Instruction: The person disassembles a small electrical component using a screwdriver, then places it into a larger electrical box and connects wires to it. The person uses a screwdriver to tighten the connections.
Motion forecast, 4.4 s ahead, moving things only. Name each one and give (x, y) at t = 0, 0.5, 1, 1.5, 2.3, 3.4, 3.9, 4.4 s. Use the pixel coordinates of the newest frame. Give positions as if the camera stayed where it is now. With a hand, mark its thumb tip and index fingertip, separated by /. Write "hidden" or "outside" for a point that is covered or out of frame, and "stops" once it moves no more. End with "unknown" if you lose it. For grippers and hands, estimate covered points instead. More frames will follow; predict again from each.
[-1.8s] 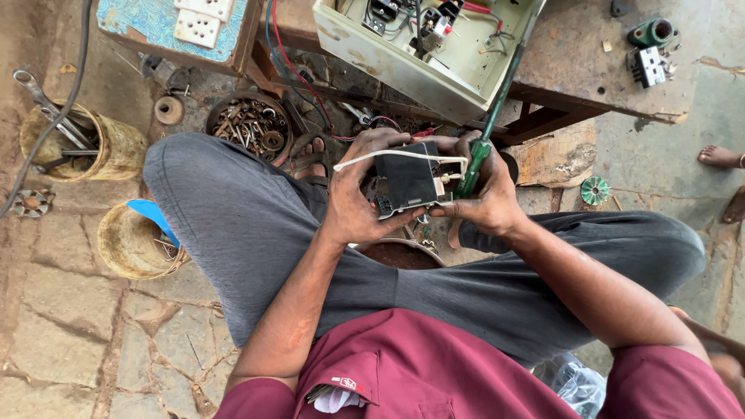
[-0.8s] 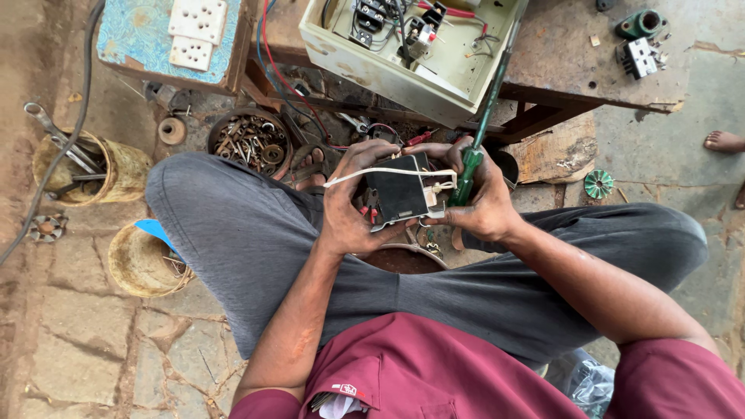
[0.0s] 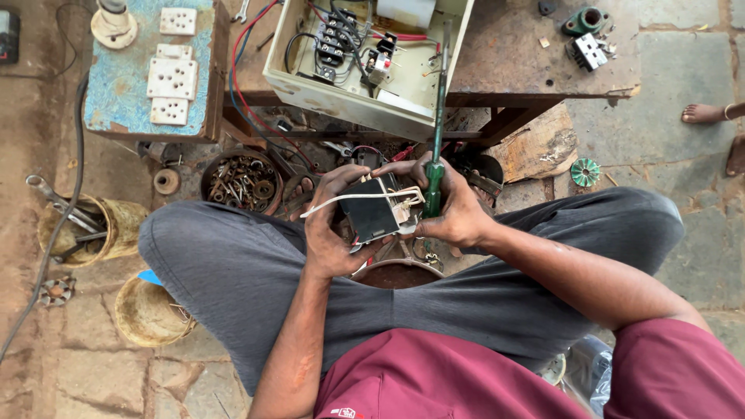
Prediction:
black contactor with white wire: (372, 209) (375, 210) (371, 209) (375, 211) (374, 202) (377, 196) (385, 164) (369, 173)
long green-handled screwdriver: (436, 147) (440, 150) (436, 158) (414, 152) (563, 44) (510, 52) stops
left hand: (395, 235)/(362, 172) (396, 235)/(363, 172) (398, 242)/(360, 167) (391, 234)/(362, 185) (382, 223)/(357, 175) (390, 218)/(363, 166) (394, 216)/(336, 153) (348, 182)/(369, 168)
right hand: (405, 234)/(425, 184) (406, 234)/(427, 184) (408, 227)/(423, 195) (392, 221)/(409, 194) (520, 61)/(512, 53) (395, 226)/(375, 153) (396, 192)/(401, 132) (381, 217)/(390, 147)

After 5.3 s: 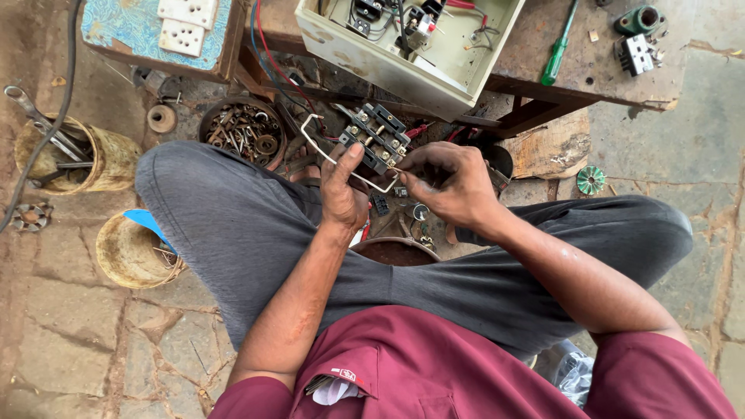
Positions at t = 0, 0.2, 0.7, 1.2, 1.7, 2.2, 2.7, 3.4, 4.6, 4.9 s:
black contactor with white wire: (374, 139) (378, 139) (381, 137) (375, 136) (376, 136) (377, 136) (377, 138) (385, 84) (623, 98) (598, 37)
left hand: (355, 147)/(370, 136) (361, 150)/(373, 140) (364, 153)/(376, 138) (348, 146)/(371, 137) (351, 145)/(373, 138) (354, 145)/(375, 138) (360, 153)/(371, 136) (370, 92)/(379, 76) (407, 29)/outside (393, 48)/(425, 18)
right hand: (404, 177)/(406, 165) (403, 175)/(408, 165) (403, 166)/(411, 170) (404, 166)/(408, 158) (406, 162)/(412, 155) (405, 166)/(408, 156) (403, 169)/(405, 159) (524, 19)/outside (585, 116)/(594, 117) (566, 60)/(594, 42)

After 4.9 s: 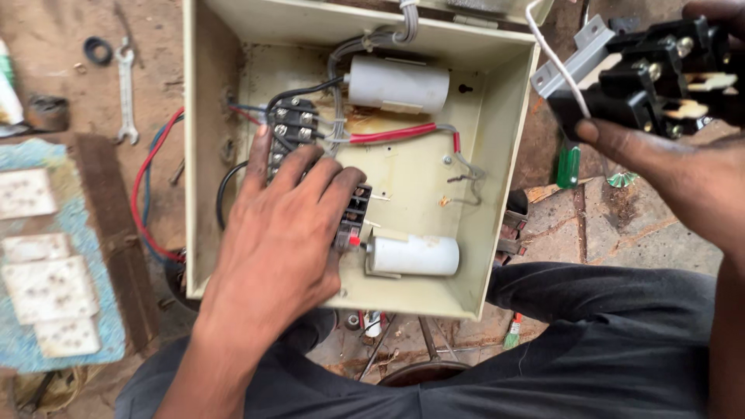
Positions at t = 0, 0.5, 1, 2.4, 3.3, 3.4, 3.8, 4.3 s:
black contactor with white wire: (646, 79) (579, 115) (511, 129) (449, 184) (426, 203) (426, 201) (430, 188) (402, 205)
grey and black relay with red button: (350, 216) (365, 223) (341, 206) (328, 182) (356, 184) (357, 182) (362, 181) (373, 171)
left hand: (323, 246)/(350, 177) (366, 268)/(372, 172) (325, 247)/(338, 155) (311, 237)/(288, 148) (351, 246)/(330, 161) (348, 242)/(335, 158) (350, 250)/(344, 166) (356, 245)/(335, 172)
right hand: (594, 137)/(636, 75) (560, 185)/(652, 102) (484, 176)/(545, 84) (457, 214)/(440, 136) (431, 245)/(407, 161) (428, 244)/(405, 160) (432, 229)/(413, 146) (413, 236)/(391, 164)

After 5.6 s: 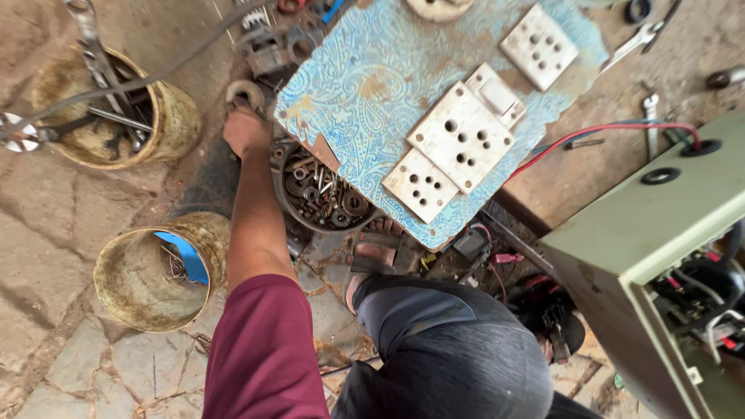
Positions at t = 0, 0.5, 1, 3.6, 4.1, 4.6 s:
black contactor with white wire: hidden hidden outside (723, 358) hidden hidden
round tan spool with center hole: (244, 99) (261, 109) (236, 206) hidden hidden hidden
left hand: (263, 109)/(240, 100) (257, 101)/(255, 101) (220, 218)/(228, 219) unknown

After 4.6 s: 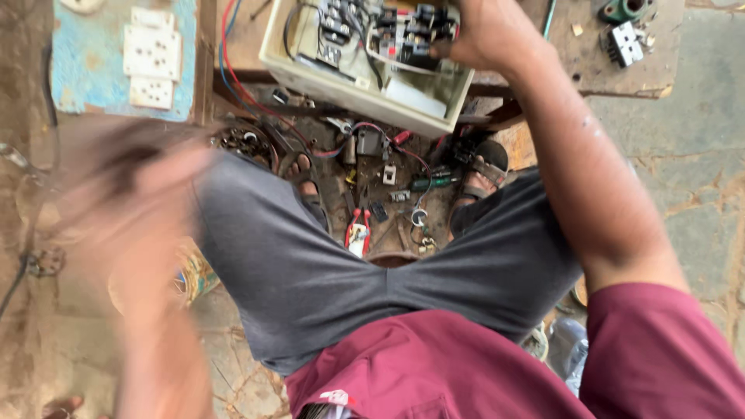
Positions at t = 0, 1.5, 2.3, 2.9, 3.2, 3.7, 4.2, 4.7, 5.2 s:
grey and black relay with red button: (389, 38) (394, 57) (395, 64) stops
left hand: (219, 133)/(174, 70) (403, 78)/(392, 16) (400, 82)/(393, 21) (400, 82)/(393, 25) (392, 85)/(393, 25) (387, 84)/(392, 29) (388, 85)/(393, 31) (373, 81)/(391, 31) (373, 75)/(392, 26)

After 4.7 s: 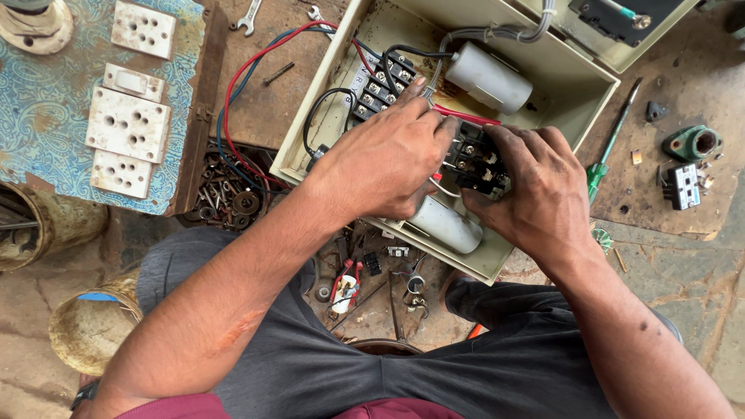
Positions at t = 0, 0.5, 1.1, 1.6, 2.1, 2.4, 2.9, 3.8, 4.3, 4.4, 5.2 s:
black contactor with white wire: (478, 158) (478, 158) (480, 161) (496, 146) (488, 133) (494, 131) (484, 139) (491, 154) (509, 140) (508, 146) (491, 159)
long green-handled screwdriver: (604, 156) (604, 156) (604, 156) (604, 156) (604, 156) (604, 156) (583, 140) outside outside outside (647, 129)
grey and black relay with red button: (439, 161) (439, 161) (432, 155) (453, 148) hidden hidden hidden hidden hidden hidden (463, 149)
left hand: (407, 176)/(441, 120) (408, 172)/(444, 117) (413, 172)/(447, 111) (467, 195)/(502, 92) (453, 159)/(501, 85) (456, 154)/(513, 86) (452, 162)/(500, 95) (452, 174)/(513, 105) (484, 168)/(531, 96) (476, 172)/(518, 102) (452, 174)/(512, 113)
right hand: (470, 191)/(490, 127) (472, 193)/(490, 125) (470, 188)/(490, 126) (584, 205)/(651, 127) (681, 197)/(728, 157) (665, 150)/(684, 125) (572, 145)/(601, 142) outside outside outside (613, 130)/(650, 113)

